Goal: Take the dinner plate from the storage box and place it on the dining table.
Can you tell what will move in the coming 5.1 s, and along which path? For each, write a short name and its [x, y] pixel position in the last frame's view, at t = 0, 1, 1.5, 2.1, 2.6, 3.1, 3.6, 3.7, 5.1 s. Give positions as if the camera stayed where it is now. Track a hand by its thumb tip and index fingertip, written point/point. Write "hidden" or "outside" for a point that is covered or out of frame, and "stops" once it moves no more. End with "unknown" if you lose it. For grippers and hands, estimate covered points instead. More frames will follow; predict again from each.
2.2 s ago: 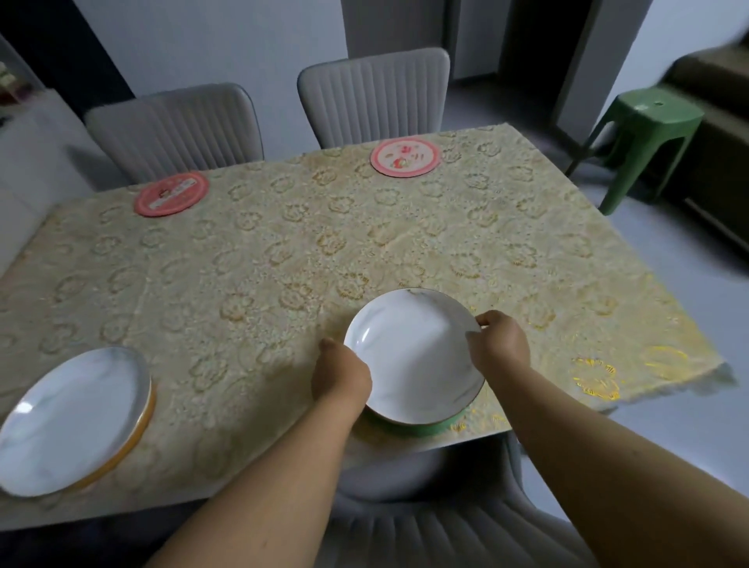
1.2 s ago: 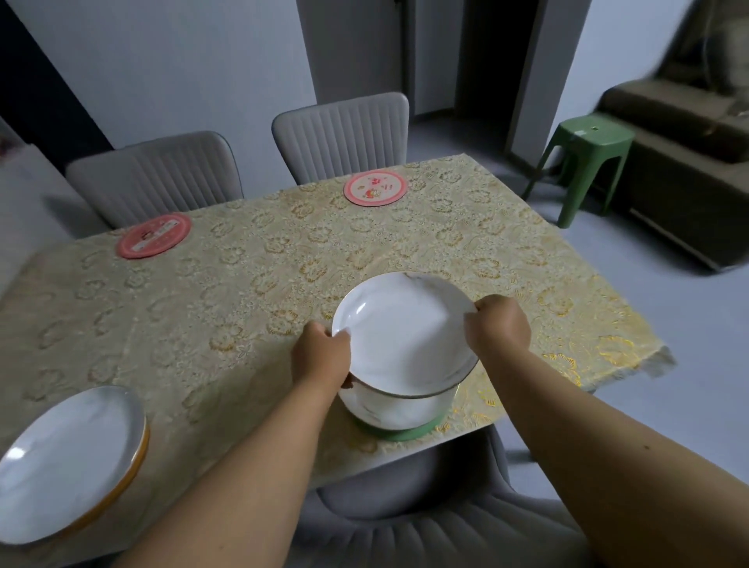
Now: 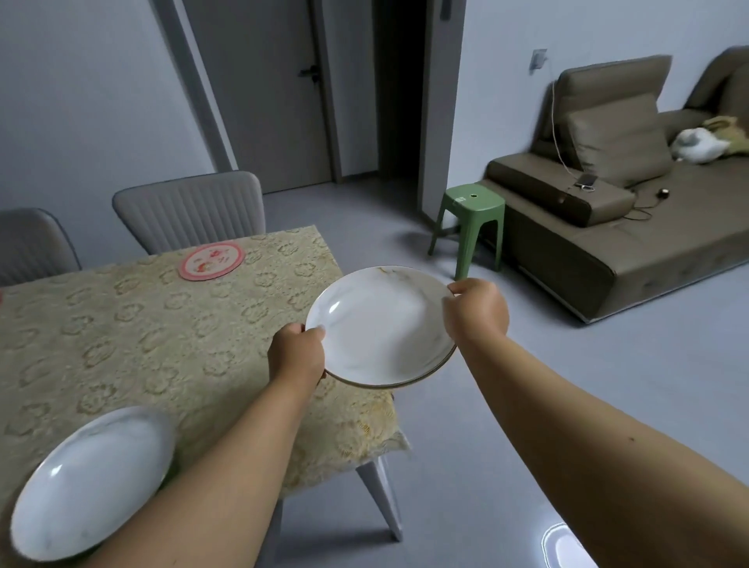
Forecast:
white dinner plate: [382, 324] [344, 221] [293, 217] [230, 233] [212, 249] [210, 252] [203, 238] [199, 230] [218, 148]
white dinner plate: [382, 330] [338, 243] [284, 242] [226, 258] [211, 275] [211, 278] [222, 287] stops
left hand: [317, 329]/[320, 344] [308, 232]/[313, 238] [263, 229]/[264, 237] [200, 244]/[199, 257] [191, 264]/[182, 278] [190, 269]/[171, 277] [176, 256]/[159, 267] [171, 248]/[154, 259] [206, 166]/[195, 172]
right hand: [460, 307]/[444, 298] [379, 200]/[369, 198] [318, 194]/[313, 193] [258, 216]/[254, 217] [235, 227]/[231, 230] [230, 231]/[224, 232] [226, 219]/[219, 219] [222, 209]/[213, 208] [236, 128]/[227, 128]

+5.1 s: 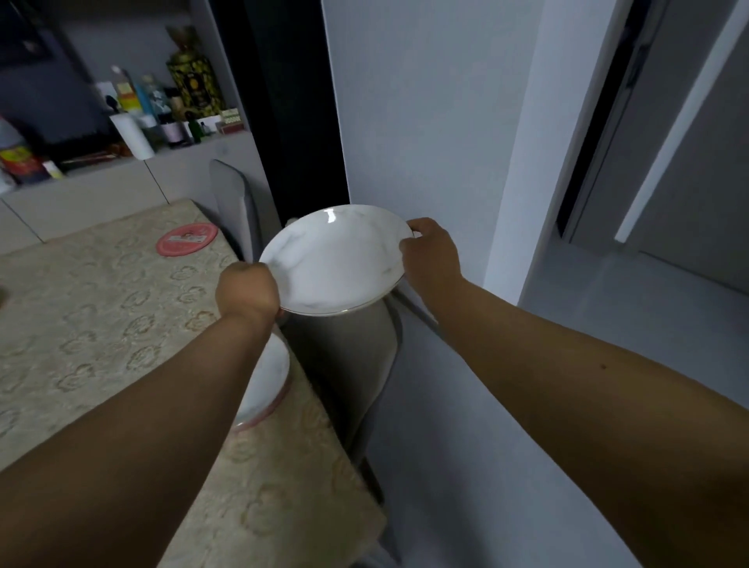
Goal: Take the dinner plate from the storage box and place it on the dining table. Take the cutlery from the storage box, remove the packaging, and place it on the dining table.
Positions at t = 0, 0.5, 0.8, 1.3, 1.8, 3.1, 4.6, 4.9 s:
white dinner plate: [337, 260] [359, 211] [336, 188] [286, 163] [230, 163] [183, 240] [184, 225] [184, 225]
left hand: [277, 283]/[264, 279] [304, 220]/[303, 227] [290, 197]/[292, 202] [246, 179]/[251, 175] [200, 180]/[207, 185] [168, 247]/[159, 251] [212, 221]/[212, 224] [222, 240]/[218, 245]
right hand: [410, 240]/[401, 228] [415, 192]/[401, 186] [383, 172]/[370, 167] [319, 147]/[310, 139] [252, 142]/[242, 142] [178, 213]/[181, 229] [194, 178]/[200, 193] [195, 189]/[199, 205]

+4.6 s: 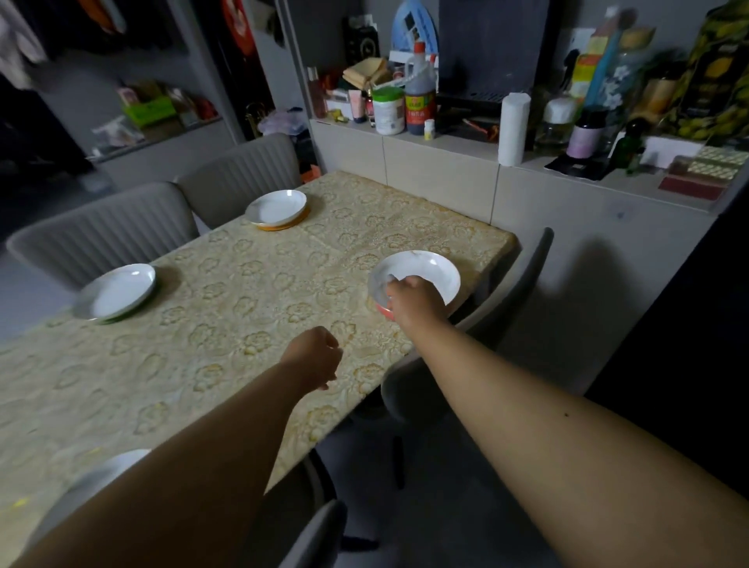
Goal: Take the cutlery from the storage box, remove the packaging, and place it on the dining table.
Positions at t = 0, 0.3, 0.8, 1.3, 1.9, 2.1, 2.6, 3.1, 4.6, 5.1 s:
left hand: [337, 348]/[338, 349] [278, 396]/[279, 393] outside outside outside outside outside outside unknown
right hand: [389, 275]/[386, 295] [320, 311]/[324, 325] outside outside outside outside outside outside [244, 157]/[239, 156] unknown

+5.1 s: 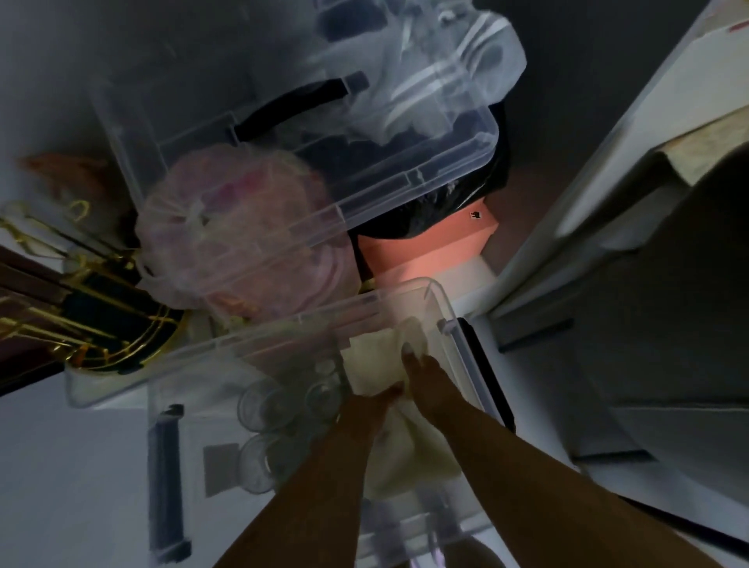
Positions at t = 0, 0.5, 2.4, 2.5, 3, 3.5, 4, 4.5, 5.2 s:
cream cloth napkins: [396, 410] [396, 406] [275, 418] [275, 418] [275, 418] hidden hidden hidden hidden
bundle of steel cutlery: hidden hidden [393, 383] [392, 382] [379, 369] [661, 311] hidden outside outside

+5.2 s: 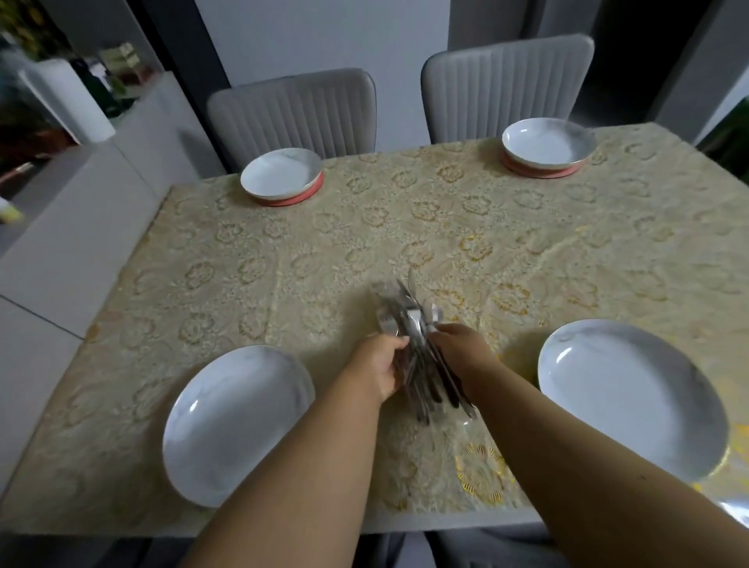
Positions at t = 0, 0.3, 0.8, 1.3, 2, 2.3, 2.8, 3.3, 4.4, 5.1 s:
bundle of steel cutlery: [418, 351] [414, 339] [422, 327] [422, 327] [422, 327] [422, 327] [422, 327] [440, 300] [409, 310] [409, 310]
steel fork: hidden [382, 359] [340, 318] [364, 312] [372, 318] [417, 308] [333, 331] [333, 345] [376, 376] [385, 410]
steel table knife: hidden hidden [345, 320] [366, 317] [374, 319] [422, 304] [339, 343] [338, 354] [400, 386] [333, 396]
clear plastic cutlery sleeve: hidden [384, 364] [331, 307] [314, 206] [306, 244] [303, 259] [297, 283] stops
left hand: [406, 346]/[414, 339] [389, 342]/[387, 340] [334, 292]/[341, 294] [336, 233]/[345, 230] [242, 243]/[259, 239] [260, 257]/[292, 268] [346, 331]/[354, 332] [348, 344]/[354, 344] [355, 398]/[367, 393] [338, 414]/[342, 402]
right hand: [425, 328]/[421, 339] [436, 328]/[438, 318] [401, 347]/[393, 370] [386, 354]/[366, 363] [418, 348]/[418, 380] [448, 338]/[443, 374] [369, 360]/[368, 381] [404, 327]/[403, 302] [403, 363]/[396, 379] [389, 403]/[395, 408]

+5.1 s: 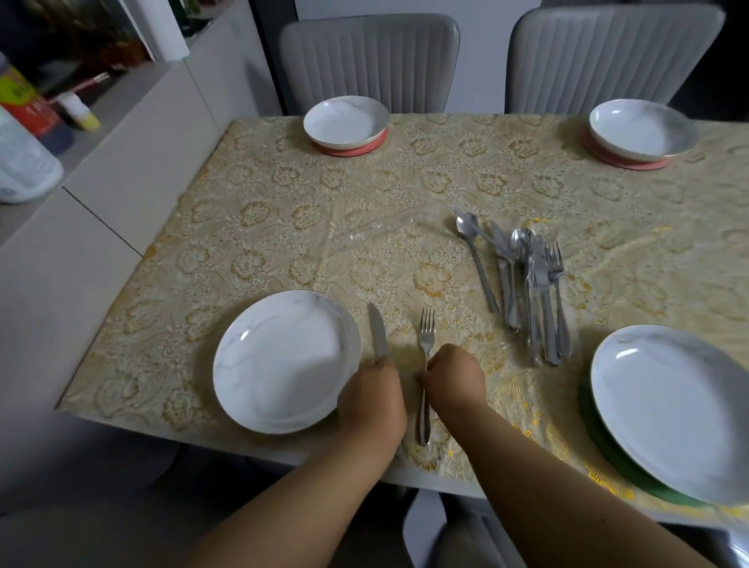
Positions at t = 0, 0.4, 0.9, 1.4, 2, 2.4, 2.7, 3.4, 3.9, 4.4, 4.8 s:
steel fork: [425, 375] [426, 375] [426, 375] [424, 355] [434, 368] [438, 384] [438, 384] [440, 350] [438, 374] stops
steel table knife: [382, 351] [406, 342] [399, 334] [395, 350] [395, 350] [397, 339] [416, 345] [410, 348] [411, 344] [408, 340] [409, 326]
steel spoon: [477, 260] [477, 254] [474, 257] [475, 369] [469, 381] [470, 388] [475, 388] [467, 389] stops
left hand: [380, 369]/[384, 360] [417, 403]/[415, 393] [415, 381]/[404, 376] [416, 374]/[417, 370] [433, 386]/[425, 381] [394, 361]/[384, 349] [405, 370]/[399, 353] [429, 368]/[429, 353] [415, 372]/[419, 352] [415, 385]/[425, 351] [421, 383]/[425, 358]
right hand: [428, 369]/[434, 376] [497, 284]/[498, 278] [493, 285]/[492, 284] [472, 402]/[482, 410] [480, 371]/[478, 375] [485, 376]/[478, 375] [487, 375]/[482, 374] [478, 376]/[474, 369] [474, 366]/[472, 370] [526, 296]/[526, 294] [533, 301]/[537, 307]

